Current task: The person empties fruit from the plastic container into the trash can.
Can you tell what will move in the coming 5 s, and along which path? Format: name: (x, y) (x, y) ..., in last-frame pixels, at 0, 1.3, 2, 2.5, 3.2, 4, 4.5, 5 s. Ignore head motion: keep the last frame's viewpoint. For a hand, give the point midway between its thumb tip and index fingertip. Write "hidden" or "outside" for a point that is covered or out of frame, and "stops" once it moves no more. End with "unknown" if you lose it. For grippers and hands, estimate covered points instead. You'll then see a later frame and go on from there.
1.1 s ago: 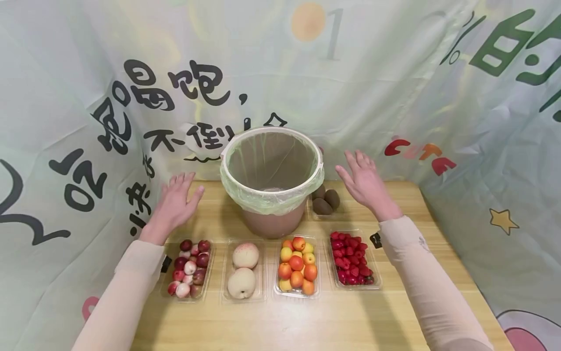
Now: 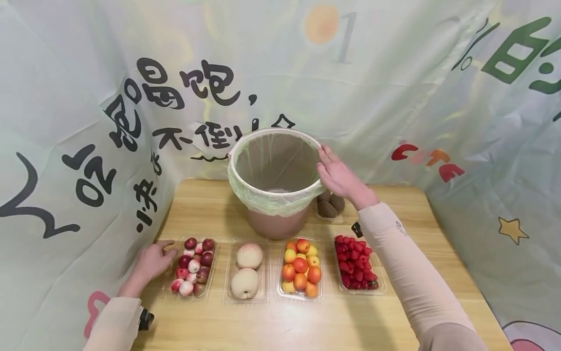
clear plastic plum container: (192, 268) (189, 260) (190, 224) (194, 193) (202, 158) (244, 142) (259, 139) (266, 137)
bunch of red and white plums: (194, 266) (192, 257) (192, 220) (194, 190) (204, 156) (244, 139) (259, 139) (265, 141)
left hand: (178, 246) (178, 248) (177, 215) (178, 186) (188, 153) (228, 135) (243, 135) (247, 130)

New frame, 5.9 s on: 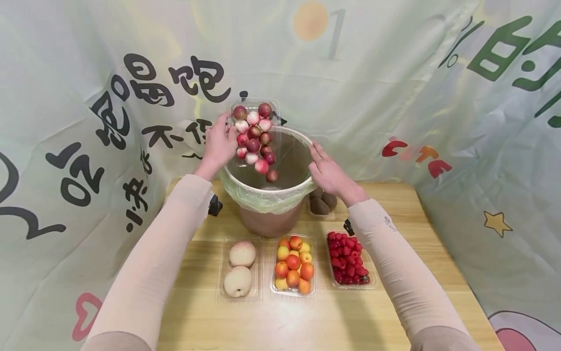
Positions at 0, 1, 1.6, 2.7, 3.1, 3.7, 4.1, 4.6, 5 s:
clear plastic plum container: (255, 132) (254, 124) (254, 122) (256, 120) (256, 120) (248, 117) (233, 115) (215, 120) (203, 127)
bunch of red and white plums: (254, 138) (257, 146) (250, 140) hidden hidden (276, 187) stops
left hand: (237, 119) (235, 111) (235, 108) (237, 106) (237, 106) (229, 105) (215, 104) (194, 111) (183, 116)

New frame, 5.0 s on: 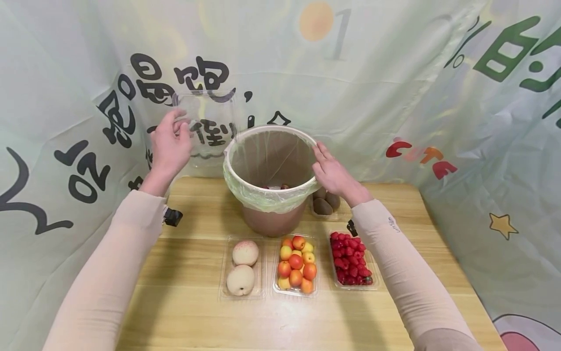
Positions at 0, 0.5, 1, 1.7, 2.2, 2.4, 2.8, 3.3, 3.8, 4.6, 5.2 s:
clear plastic plum container: (208, 127) (192, 138) (186, 156) (189, 195) (191, 228) (191, 238) (191, 254) (188, 260) stops
left hand: (188, 115) (170, 124) (166, 144) (170, 181) (176, 217) (175, 228) (176, 243) (175, 249) (174, 244) (171, 243) (167, 234)

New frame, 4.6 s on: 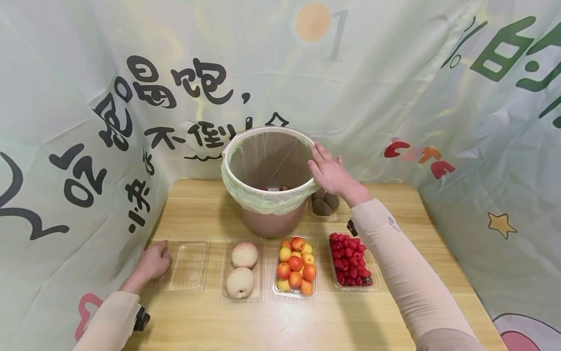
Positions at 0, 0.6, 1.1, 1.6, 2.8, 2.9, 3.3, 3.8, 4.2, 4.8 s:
left hand: (169, 246) (165, 236) (196, 233) (221, 244) (227, 253) (227, 253) (229, 255) (231, 260) (231, 261) (228, 252)

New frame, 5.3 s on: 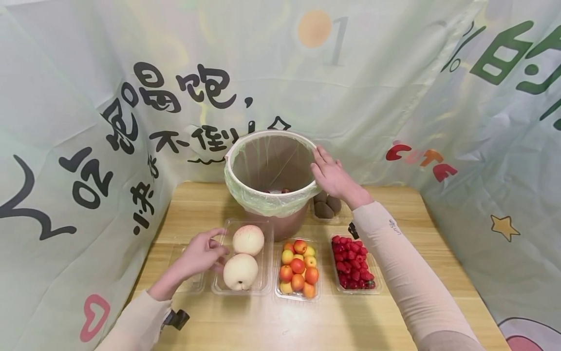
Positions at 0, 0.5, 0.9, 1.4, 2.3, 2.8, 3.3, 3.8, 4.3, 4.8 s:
clear plastic peach container: (243, 257) (236, 247) (232, 235) (232, 208) (251, 165) (262, 156) (261, 148) (259, 145) (257, 144) (255, 141)
pair of pale peaches: (245, 256) (238, 244) (234, 231) (232, 207) (244, 164) (256, 154) (258, 149) (260, 147) (259, 145) (257, 141)
left hand: (231, 242) (226, 230) (220, 215) (218, 194) (228, 156) (239, 148) (238, 139) (238, 135) stops

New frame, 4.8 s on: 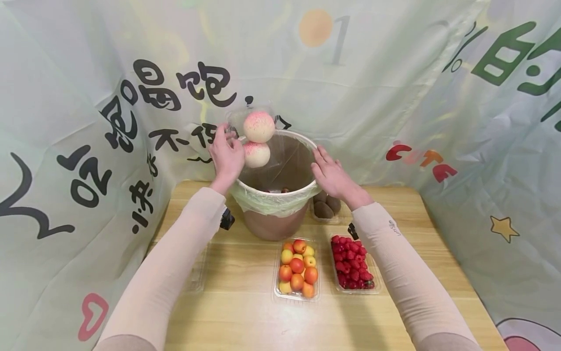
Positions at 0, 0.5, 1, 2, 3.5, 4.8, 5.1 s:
clear plastic peach container: (256, 140) (257, 138) (256, 136) (251, 130) (249, 141) (242, 194) (238, 208)
pair of pale peaches: (258, 140) (258, 140) (261, 144) (268, 190) (268, 190) hidden hidden
left hand: (235, 131) (237, 128) (236, 126) (232, 124) (228, 132) (218, 181) (219, 194)

